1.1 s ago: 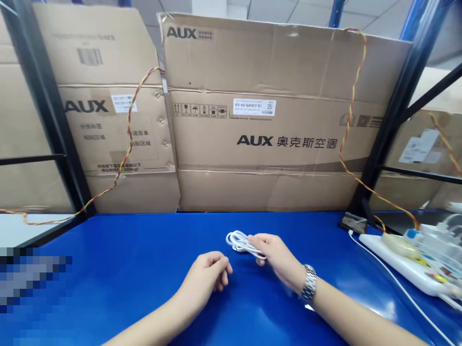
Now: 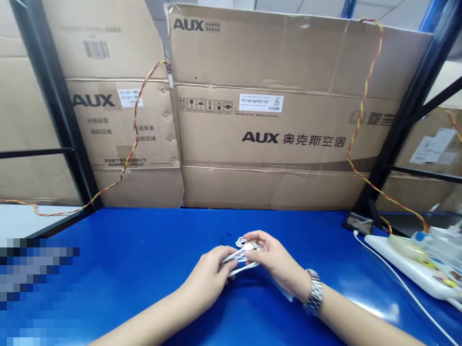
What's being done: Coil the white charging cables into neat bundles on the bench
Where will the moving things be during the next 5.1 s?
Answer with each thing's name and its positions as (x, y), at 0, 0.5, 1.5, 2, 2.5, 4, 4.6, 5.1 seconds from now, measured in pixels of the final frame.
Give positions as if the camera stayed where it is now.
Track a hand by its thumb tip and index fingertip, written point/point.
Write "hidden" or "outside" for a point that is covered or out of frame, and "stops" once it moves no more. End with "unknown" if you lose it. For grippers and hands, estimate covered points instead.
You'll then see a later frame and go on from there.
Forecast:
white charging cable: (238, 260) (235, 263) (206, 261) (202, 288) (194, 343) (220, 305) (220, 255) (248, 285)
left hand: (238, 261)/(244, 260) (235, 252)/(236, 263) (136, 204)/(140, 214) unknown
right hand: (246, 255)/(244, 240) (245, 253)/(241, 243) (339, 197)/(339, 202) unknown

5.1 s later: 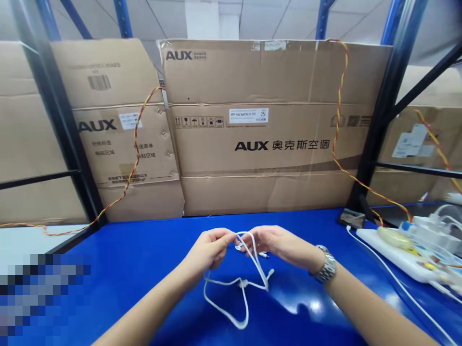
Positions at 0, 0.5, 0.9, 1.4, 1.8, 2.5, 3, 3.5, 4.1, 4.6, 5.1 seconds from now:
white charging cable: (242, 279) (237, 224) (210, 250) (204, 255) (208, 261) (230, 271) (214, 249) (219, 258) (208, 271) (215, 285) (221, 285)
left hand: (236, 233)/(236, 245) (219, 230)/(204, 246) (194, 219)/(190, 229) (210, 236)/(215, 231) (214, 229)/(207, 240) (245, 286)/(241, 284) (222, 239)/(212, 253) (234, 250)/(229, 260) (217, 232)/(207, 249) (232, 247)/(234, 274) (232, 250)/(241, 270)
right hand: (255, 236)/(245, 247) (269, 216)/(269, 230) (227, 279)/(232, 297) (232, 280)/(240, 296) (227, 293)/(238, 308) (233, 259)/(241, 275) (234, 253)/(233, 268) (222, 291)/(221, 303) (233, 260)/(233, 265) (226, 280)/(226, 269) (225, 277)/(226, 263)

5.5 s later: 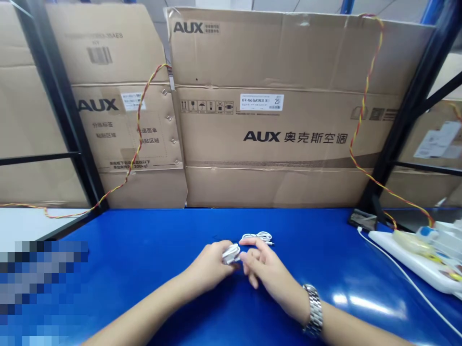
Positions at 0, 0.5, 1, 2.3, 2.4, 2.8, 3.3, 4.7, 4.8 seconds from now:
white charging cable: (231, 254) (227, 249) (229, 251) (230, 269) (230, 269) (232, 259) (234, 255) (256, 279) (256, 278)
black twist tie: (227, 246) (233, 251) (239, 257) (220, 253) (220, 254) (226, 248) (235, 251) (234, 281) (236, 281)
left hand: (235, 265)/(237, 260) (229, 253)/(228, 257) (235, 254)/(229, 261) (240, 242)/(241, 266) (239, 240)/(241, 263) (240, 240)/(244, 260) (239, 238)/(249, 254) (248, 276)/(252, 280) (246, 274)/(246, 282)
right hand: (243, 252)/(241, 248) (245, 252)/(239, 240) (241, 262)/(239, 263) (243, 260)/(245, 268) (241, 261)/(245, 268) (238, 261)/(241, 272) (241, 262)/(244, 266) (245, 255)/(250, 272) (245, 251)/(248, 272)

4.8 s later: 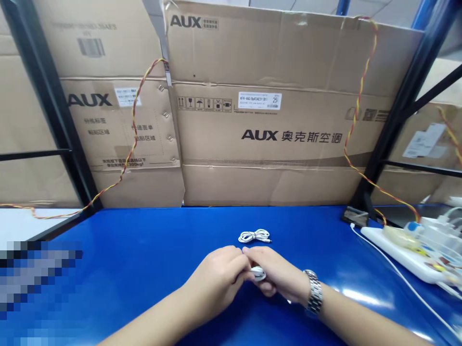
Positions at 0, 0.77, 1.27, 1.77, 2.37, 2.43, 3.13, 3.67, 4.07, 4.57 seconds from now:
white charging cable: (256, 274) (250, 283) (251, 272) (253, 279) (255, 273) (255, 263) (248, 266) (243, 256) (238, 243) (238, 248)
black twist tie: (238, 277) (253, 278) (259, 267) (258, 273) (266, 268) (265, 263) (261, 268) (252, 259) (244, 244) (243, 250)
left hand: (247, 270)/(247, 278) (257, 267)/(240, 280) (260, 265)/(258, 271) unknown
right hand: (246, 248)/(249, 269) (248, 249)/(264, 266) (256, 241)/(270, 257) (253, 246)/(267, 264) unknown

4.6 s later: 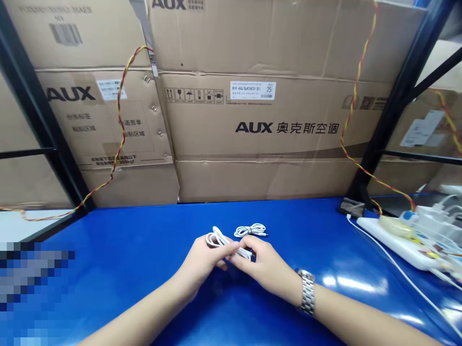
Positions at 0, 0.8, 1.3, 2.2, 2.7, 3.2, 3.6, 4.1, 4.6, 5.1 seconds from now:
white charging cable: (230, 244) (231, 242) (229, 241) (211, 222) stops
white charging cable: (250, 231) (250, 231) (250, 231) (248, 233) (236, 244) (235, 247) (234, 247) (235, 248) (238, 250) (235, 247)
black twist tie: (235, 246) (236, 245) (234, 243) (213, 221) stops
black twist tie: (250, 230) (250, 230) (250, 230) (249, 232) (237, 244) (236, 246) (234, 247) (236, 248) (235, 246) (229, 245)
left hand: (238, 243)/(236, 246) (236, 245)/(232, 254) (234, 236)/(234, 254) (225, 231)/(225, 230) (230, 250)/(229, 235) (231, 247)/(234, 245) (230, 248)/(234, 248) (233, 251)/(239, 248) (224, 243)/(231, 242) (225, 245)/(229, 246)
right hand: (233, 257)/(238, 260) (237, 252)/(244, 260) (237, 254)/(241, 255) (257, 233)/(253, 229) (241, 245)/(243, 246) (242, 238)/(239, 242) (240, 245)/(239, 250) (241, 245)/(242, 251) (244, 245)/(245, 250) (249, 244)/(251, 248)

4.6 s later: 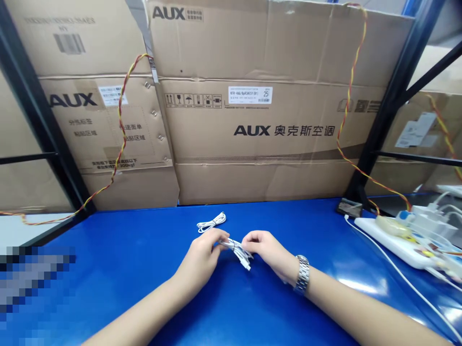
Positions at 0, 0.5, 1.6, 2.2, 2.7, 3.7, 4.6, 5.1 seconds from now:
white charging cable: (237, 251) (234, 247) (230, 228) (227, 257) (227, 282) (225, 277) (218, 254) (216, 257)
left hand: (223, 244)/(230, 243) (224, 246)/(228, 247) (228, 236)/(231, 236) (224, 233)/(229, 231) (240, 255)/(241, 260) (235, 243)/(234, 253) (213, 220)/(215, 224) unknown
right hand: (243, 246)/(244, 250) (247, 245)/(249, 248) (240, 237)/(236, 239) (237, 244)/(236, 250) (236, 245)/(233, 245) (238, 242)/(244, 250) (251, 224)/(250, 230) unknown

